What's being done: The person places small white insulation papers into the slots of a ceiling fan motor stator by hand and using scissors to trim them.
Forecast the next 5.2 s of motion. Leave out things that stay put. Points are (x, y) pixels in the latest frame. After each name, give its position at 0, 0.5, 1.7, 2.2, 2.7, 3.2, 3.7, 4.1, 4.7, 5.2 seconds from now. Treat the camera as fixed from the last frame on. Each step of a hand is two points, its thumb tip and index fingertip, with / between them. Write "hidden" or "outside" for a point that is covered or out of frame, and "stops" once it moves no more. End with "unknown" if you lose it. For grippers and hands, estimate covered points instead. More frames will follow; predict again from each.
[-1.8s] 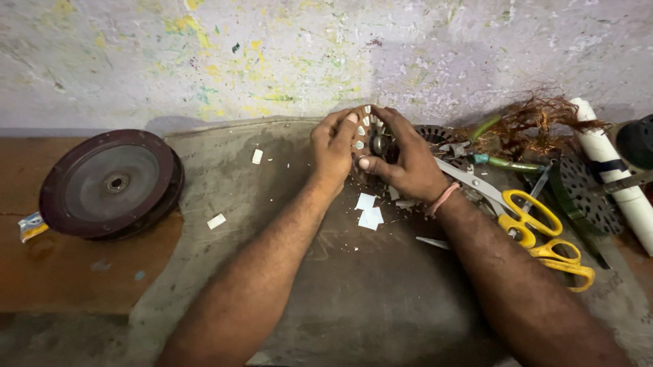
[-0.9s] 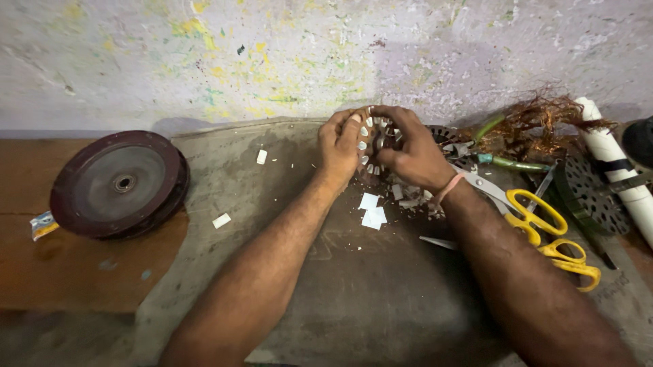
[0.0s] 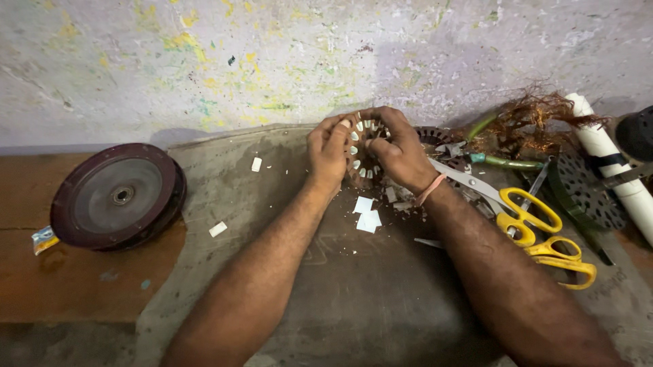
small white insulation paper: (372, 217) (372, 217) (372, 217) (372, 217) (372, 217) (372, 217) (373, 217) (376, 217) (405, 234) (415, 264)
left hand: (345, 124)/(353, 121) (346, 124)/(353, 120) (347, 121)/(355, 120) (348, 120)/(351, 120) (349, 116)/(352, 116) (325, 103)/(331, 105) (327, 104)/(332, 111) (320, 103)/(327, 109) (401, 238)/(404, 223) (405, 254)/(403, 249)
right hand: (372, 144)/(366, 115) (368, 144)/(368, 113) (378, 154)/(368, 114) (374, 146)/(368, 115) (375, 144)/(370, 111) (387, 219)/(380, 205) (377, 225)/(367, 212) (382, 221)/(374, 212) (413, 230)/(415, 225) (428, 272)/(422, 255)

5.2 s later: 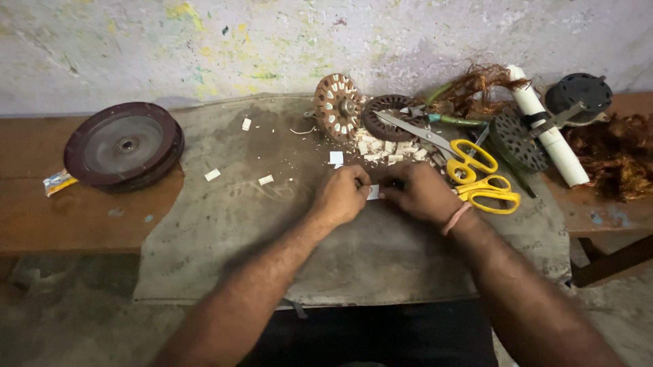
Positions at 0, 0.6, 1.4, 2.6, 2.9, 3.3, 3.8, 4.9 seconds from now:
smaller yellow-handled scissors: (461, 192) (461, 192) (461, 192) (462, 187) (462, 194) (455, 204) (454, 199) (451, 204)
left hand: (367, 188)/(366, 184) (366, 189)/(364, 184) (364, 189)/(364, 187) (363, 198)/(364, 192) (372, 196)/(364, 192) (377, 190)/(368, 187) (374, 200)/(371, 192) (376, 200)/(372, 190)
right hand: (383, 195)/(379, 182) (379, 192)/(374, 182) (376, 195)/(373, 187) (411, 192)/(405, 174) (416, 182)/(407, 168) (391, 189)/(394, 184) (390, 187)/(391, 180) (394, 185)/(397, 185)

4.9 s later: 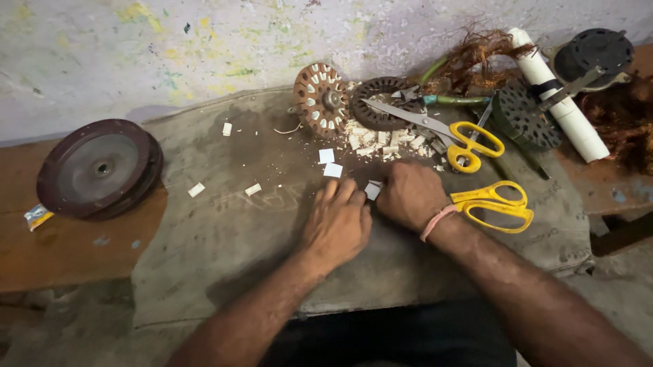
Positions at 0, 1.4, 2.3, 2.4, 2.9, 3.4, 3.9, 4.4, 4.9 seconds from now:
small white insulation paper: (372, 190) (366, 192) (367, 194) (367, 194) (364, 196) (357, 162) (350, 79) (324, 53) (316, 52)
large yellow-handled scissors: (445, 129) (445, 129) (445, 129) (445, 129) (445, 129) (444, 136) (425, 90) (366, 110) (355, 121)
left hand: (367, 209)/(362, 198) (351, 210)/(359, 175) (350, 213)/(359, 186) (350, 213)/(359, 186) (362, 200)/(361, 176) (359, 162)/(358, 159) (350, 80)/(351, 64) (326, 54)/(322, 38) (319, 54)/(314, 41)
right hand: (387, 187)/(391, 187) (388, 196)/(369, 188) (399, 216)/(374, 199) (400, 217)/(375, 201) (398, 226)/(387, 218) (462, 161)/(458, 144) (441, 134)/(437, 94) (371, 143)/(359, 107) (365, 160)/(349, 119)

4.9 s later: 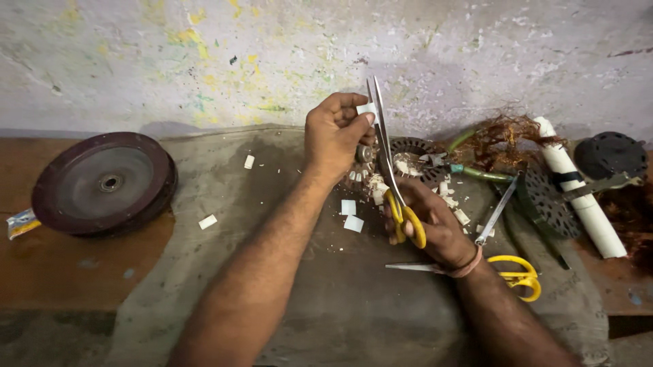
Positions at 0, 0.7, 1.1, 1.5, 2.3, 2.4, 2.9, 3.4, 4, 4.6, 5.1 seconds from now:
small white insulation paper: (367, 113) (365, 114) (363, 115) (363, 116) (364, 116) (364, 116) (380, 134) (416, 183) (396, 257) stops
large yellow-handled scissors: (391, 181) (389, 182) (388, 182) (389, 183) (390, 184) (391, 184) (439, 165) (465, 172) (467, 184) stops
left hand: (370, 115)/(367, 102) (369, 119)/(368, 104) (369, 119)/(366, 106) (368, 119)/(365, 106) (369, 120)/(366, 107) (368, 120)/(365, 106) (379, 127)/(377, 118) (412, 183)/(413, 177) (390, 253)/(387, 249) stops
right hand: (406, 229)/(389, 181) (397, 230)/(387, 185) (396, 231)/(387, 185) (396, 231)/(386, 187) (396, 232)/(388, 191) (395, 231)/(389, 191) (443, 199)/(448, 178) (471, 199)/(473, 196) (408, 261)/(399, 247) (404, 257)/(397, 247) (406, 256)/(399, 251)

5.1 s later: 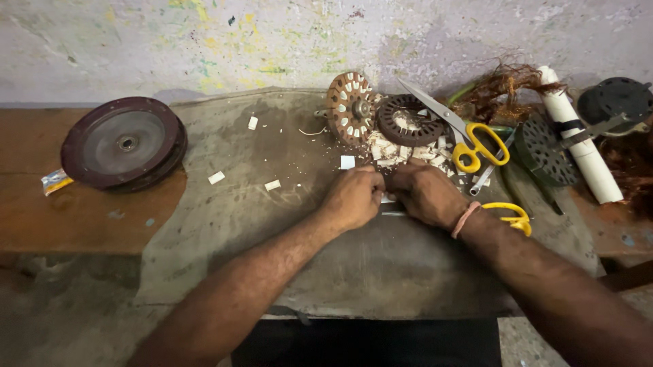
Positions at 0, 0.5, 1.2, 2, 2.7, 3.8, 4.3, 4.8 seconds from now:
smaller yellow-handled scissors: (475, 215) (475, 215) (475, 215) (485, 214) (473, 208) (471, 208) (463, 199) (461, 199)
left hand: (378, 193)/(378, 192) (376, 196)/(377, 194) (374, 196)/(382, 196) (390, 199)/(380, 197) (389, 208)/(385, 199) (394, 218)/(385, 201) (385, 206)/(381, 187) (369, 199)/(389, 154)
right hand: (398, 196)/(391, 191) (394, 199)/(394, 195) (419, 210)/(398, 197) (440, 221)/(421, 201) (402, 189)/(409, 182) (410, 183)/(414, 178) (409, 203)/(394, 184) (414, 202)/(390, 185)

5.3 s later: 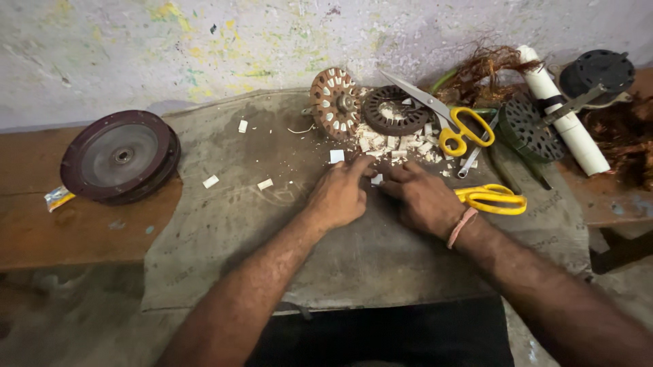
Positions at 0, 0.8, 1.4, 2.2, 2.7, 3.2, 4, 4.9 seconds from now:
small white insulation paper: (377, 179) (376, 175) (361, 91) (347, 66) (354, 73) (343, 72) (334, 69) (334, 69)
large yellow-handled scissors: (445, 112) (445, 112) (445, 112) (445, 112) (445, 112) (440, 106) (412, 94) (362, 123)
smaller yellow-handled scissors: (455, 195) (459, 202) (431, 187) stops
left hand: (358, 192)/(370, 156) (372, 173)/(372, 151) (355, 89)/(355, 80) (343, 70)/(341, 56) (347, 80)/(347, 71) (339, 72)/(345, 66) (331, 64)/(331, 66) (332, 63)/(330, 68)
right hand: (404, 206)/(383, 188) (408, 186)/(405, 175) (372, 94)/(368, 89) (362, 68)/(361, 58) (356, 79)/(359, 77) (446, 119)/(449, 109) (399, 133)/(399, 88) (367, 171)/(357, 128)

